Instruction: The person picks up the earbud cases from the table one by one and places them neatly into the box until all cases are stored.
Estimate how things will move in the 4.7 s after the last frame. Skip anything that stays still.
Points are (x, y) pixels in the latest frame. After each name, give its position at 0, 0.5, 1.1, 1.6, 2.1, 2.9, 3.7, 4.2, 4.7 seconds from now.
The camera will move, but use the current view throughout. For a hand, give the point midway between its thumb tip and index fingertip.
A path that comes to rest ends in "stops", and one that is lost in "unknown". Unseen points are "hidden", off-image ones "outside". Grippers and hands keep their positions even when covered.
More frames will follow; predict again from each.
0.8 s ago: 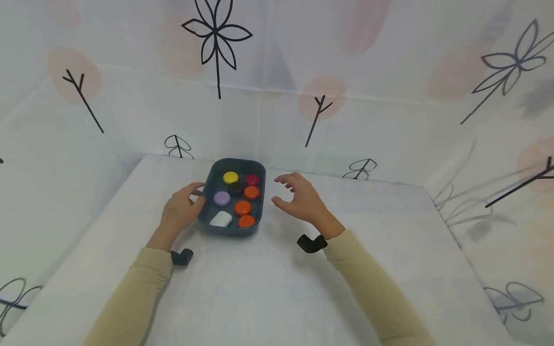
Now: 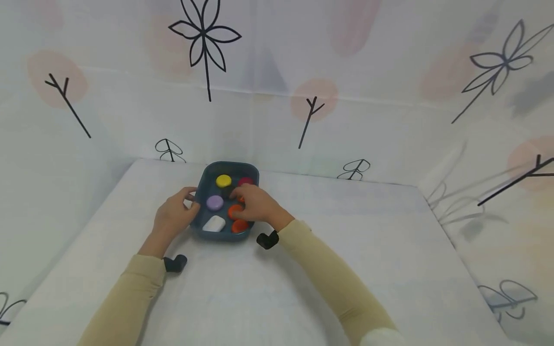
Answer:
round orange earbud case: (235, 211) (234, 212) (233, 212) (234, 212) (232, 207) (240, 201) (271, 197) (281, 202) (282, 204)
right hand: (239, 206) (240, 211) (239, 213) (241, 212) (238, 210) (244, 204) (276, 199) (286, 203) (289, 204)

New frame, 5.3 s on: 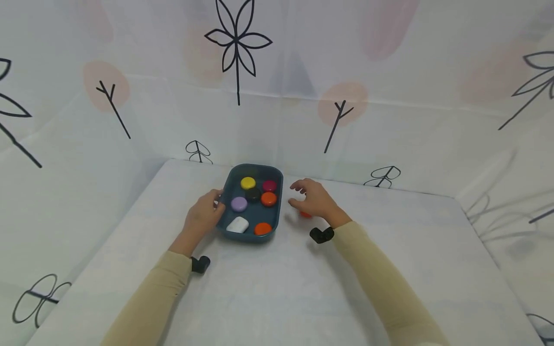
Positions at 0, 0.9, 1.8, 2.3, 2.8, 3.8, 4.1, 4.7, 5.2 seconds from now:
round orange earbud case: (268, 199) (268, 199) (266, 198) (266, 199) (264, 197) (287, 190) (305, 195) (324, 203) (325, 210)
right hand: (299, 196) (272, 194) (272, 196) (274, 199) (270, 198) (292, 192) (309, 196) (329, 205) (329, 212)

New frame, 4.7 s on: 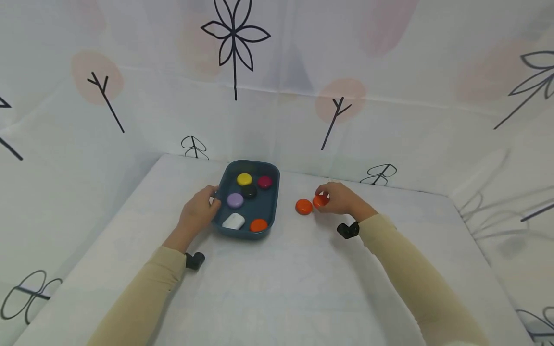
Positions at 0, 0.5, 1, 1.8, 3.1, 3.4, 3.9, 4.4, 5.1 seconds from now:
round orange earbud case: (259, 225) (259, 225) (259, 225) (259, 225) (256, 226) (255, 226) (255, 226) (255, 225) (255, 209)
right hand: (325, 203) (326, 209) (325, 207) (303, 198) (259, 222) (260, 224) (263, 225) (263, 224) (261, 210)

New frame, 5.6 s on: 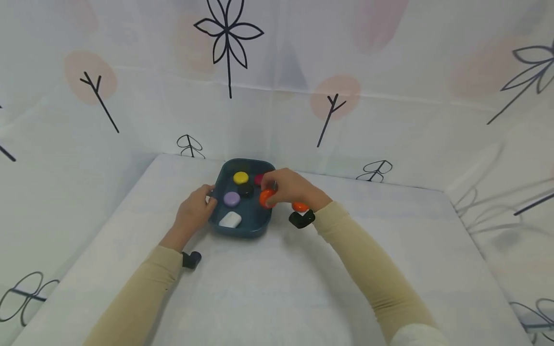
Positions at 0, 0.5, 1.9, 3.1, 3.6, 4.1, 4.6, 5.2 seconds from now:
round orange earbud case: (267, 198) (287, 194) (336, 207) stops
right hand: (272, 198) (293, 194) (341, 206) (336, 205) (328, 198) (317, 195) (301, 193) (278, 195)

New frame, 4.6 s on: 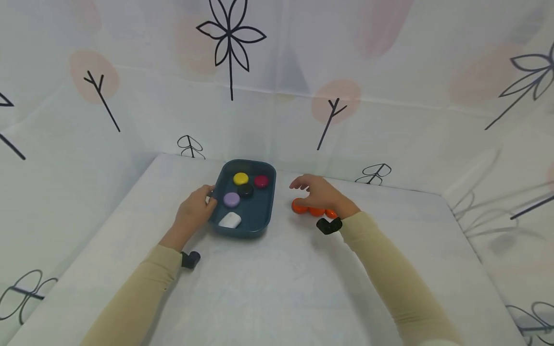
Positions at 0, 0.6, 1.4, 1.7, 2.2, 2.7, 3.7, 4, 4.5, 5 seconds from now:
white earbud case: (229, 220) (229, 220) (229, 220) (229, 220) (229, 220) (229, 220) (228, 218) (232, 211) (241, 201) (257, 196)
right hand: (300, 196) (277, 197) (251, 209) (242, 214) (235, 221) (235, 224) (234, 220) (238, 214) (247, 204) (264, 198)

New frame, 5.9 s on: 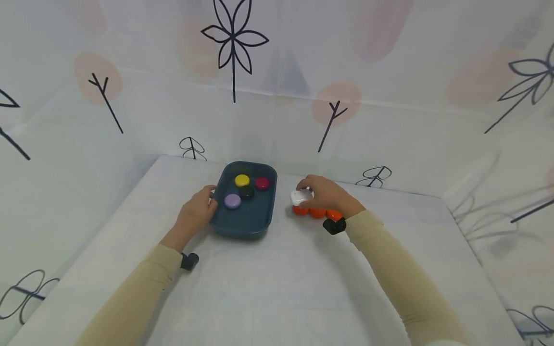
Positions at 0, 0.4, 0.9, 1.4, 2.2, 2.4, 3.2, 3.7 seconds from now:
white earbud case: (301, 197) (318, 200) (337, 204) (351, 207) (353, 215) stops
right hand: (306, 199) (324, 202) (343, 206) (357, 211) (360, 217) (359, 217) (348, 204) (329, 198)

